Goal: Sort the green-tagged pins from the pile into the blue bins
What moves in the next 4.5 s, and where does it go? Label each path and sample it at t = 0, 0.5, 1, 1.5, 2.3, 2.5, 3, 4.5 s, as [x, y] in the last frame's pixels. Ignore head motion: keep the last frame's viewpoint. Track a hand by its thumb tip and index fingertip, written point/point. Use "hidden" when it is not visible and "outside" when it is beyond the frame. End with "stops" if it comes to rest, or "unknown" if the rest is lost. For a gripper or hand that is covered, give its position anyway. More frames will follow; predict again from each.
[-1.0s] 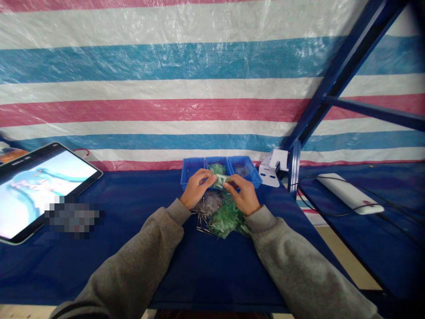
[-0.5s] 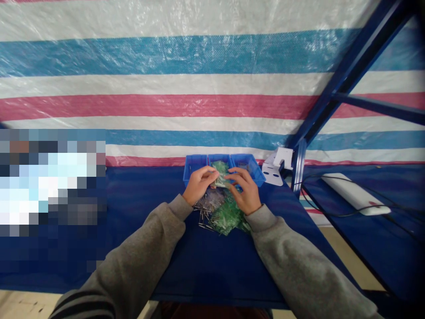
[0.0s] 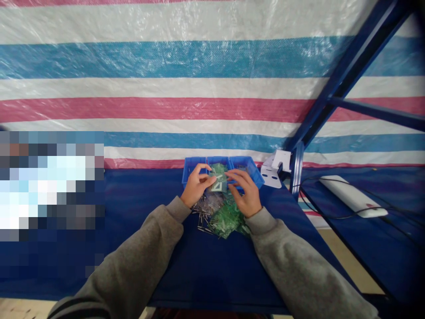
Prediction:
left hand: [218, 179]/[214, 174] [222, 183]/[220, 176] [221, 183]/[220, 179] [217, 176]/[219, 180] [219, 178]/[221, 181] [222, 184]/[221, 182] [220, 182]/[216, 177] [217, 176]/[215, 183]

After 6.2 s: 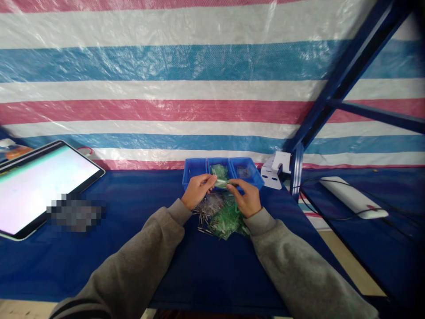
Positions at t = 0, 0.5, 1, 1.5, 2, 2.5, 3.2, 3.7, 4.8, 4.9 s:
small green plastic bag: [221, 183] [221, 186] [222, 174] [220, 174] hidden hidden hidden hidden hidden hidden
small clear plastic bag: hidden hidden hidden hidden [211, 204] [221, 186] stops
left hand: [218, 179]/[218, 185] [218, 181]/[213, 177] [207, 169]/[207, 173] [206, 188]/[201, 191] [211, 177]/[210, 180] [219, 186]/[218, 187] [220, 186]/[219, 187] [218, 190]/[219, 190] [222, 187]/[221, 186] [221, 185]/[220, 185]
right hand: [229, 186]/[227, 184] [229, 187]/[224, 183] [229, 182]/[229, 179] [223, 190]/[222, 187] [213, 203]/[216, 203] [225, 186]/[226, 182] [224, 188]/[224, 190] [224, 188]/[223, 189] [226, 188]/[225, 187] [226, 188]/[225, 185]

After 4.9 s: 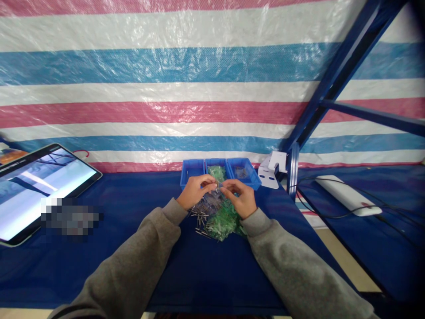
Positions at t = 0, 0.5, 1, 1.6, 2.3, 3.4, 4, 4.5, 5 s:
small clear plastic bag: [218, 189] [220, 187] [218, 187] [218, 187] [219, 186] [217, 187] [218, 191] [241, 174] hidden
left hand: [218, 186]/[217, 186] [217, 183]/[217, 187] [217, 182]/[214, 175] [217, 182]/[215, 189] [217, 182]/[215, 176] [218, 185]/[216, 179] [218, 185]/[217, 187] [206, 172]/[206, 174] [203, 187]/[203, 188]
right hand: [224, 189]/[222, 186] [225, 188]/[223, 187] [225, 189]/[221, 187] [225, 189]/[222, 181] [228, 187]/[223, 182] [224, 188]/[222, 187] [222, 189]/[222, 190] [239, 175]/[242, 171] [210, 205]/[212, 198]

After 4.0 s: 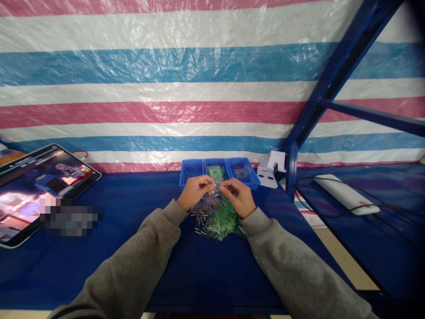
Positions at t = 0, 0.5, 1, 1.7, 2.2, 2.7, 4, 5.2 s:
small clear plastic bag: [216, 191] [239, 174] hidden hidden hidden hidden hidden hidden
small clear plastic bag: hidden hidden [211, 201] [218, 189] [218, 189] [216, 188] stops
left hand: [217, 185]/[216, 187] [204, 172]/[205, 174] [202, 187]/[202, 188] [216, 189]/[216, 191] [216, 190]/[216, 190] [215, 188]/[213, 193] [215, 186]/[213, 188] [214, 183]/[214, 187]
right hand: [221, 189]/[221, 190] [238, 175]/[240, 171] [209, 205]/[211, 198] [223, 185]/[220, 186] [221, 187]/[220, 188] [221, 187]/[218, 187] [223, 187]/[220, 181] [221, 189]/[219, 189]

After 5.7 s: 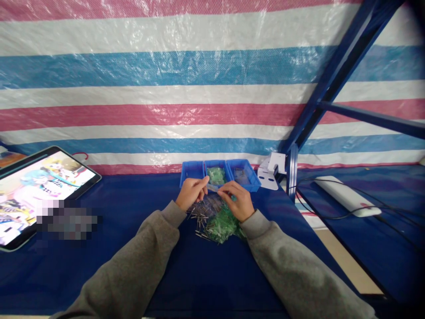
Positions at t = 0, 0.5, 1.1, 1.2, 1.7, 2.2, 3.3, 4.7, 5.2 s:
small clear plastic bag: [213, 188] [238, 175] hidden hidden hidden hidden hidden hidden hidden
small clear plastic bag: hidden hidden [215, 203] [216, 201] [220, 191] [216, 192] [218, 192] [218, 188] [216, 188]
left hand: [209, 179]/[207, 193] [202, 174]/[200, 186] [204, 175]/[203, 187] [204, 176]/[203, 187] [217, 190]/[216, 193] [215, 189]/[214, 192] [216, 189]/[215, 189] [215, 186]/[213, 184] [208, 177]/[212, 185]
right hand: [221, 193]/[219, 192] [237, 179]/[238, 173] [218, 200]/[220, 203] [219, 196]/[219, 200] [226, 187]/[223, 188] [221, 192]/[220, 193] [224, 190]/[220, 190] [226, 189]/[220, 184] [223, 190]/[222, 191]

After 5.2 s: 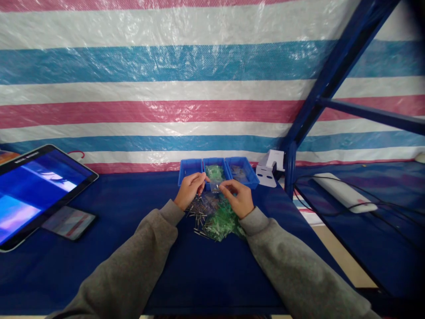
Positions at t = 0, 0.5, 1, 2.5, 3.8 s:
left hand: [206, 175]/[210, 182] [209, 179]/[210, 181] [205, 175]/[205, 178] [208, 179]/[209, 175] [214, 184]/[215, 184]

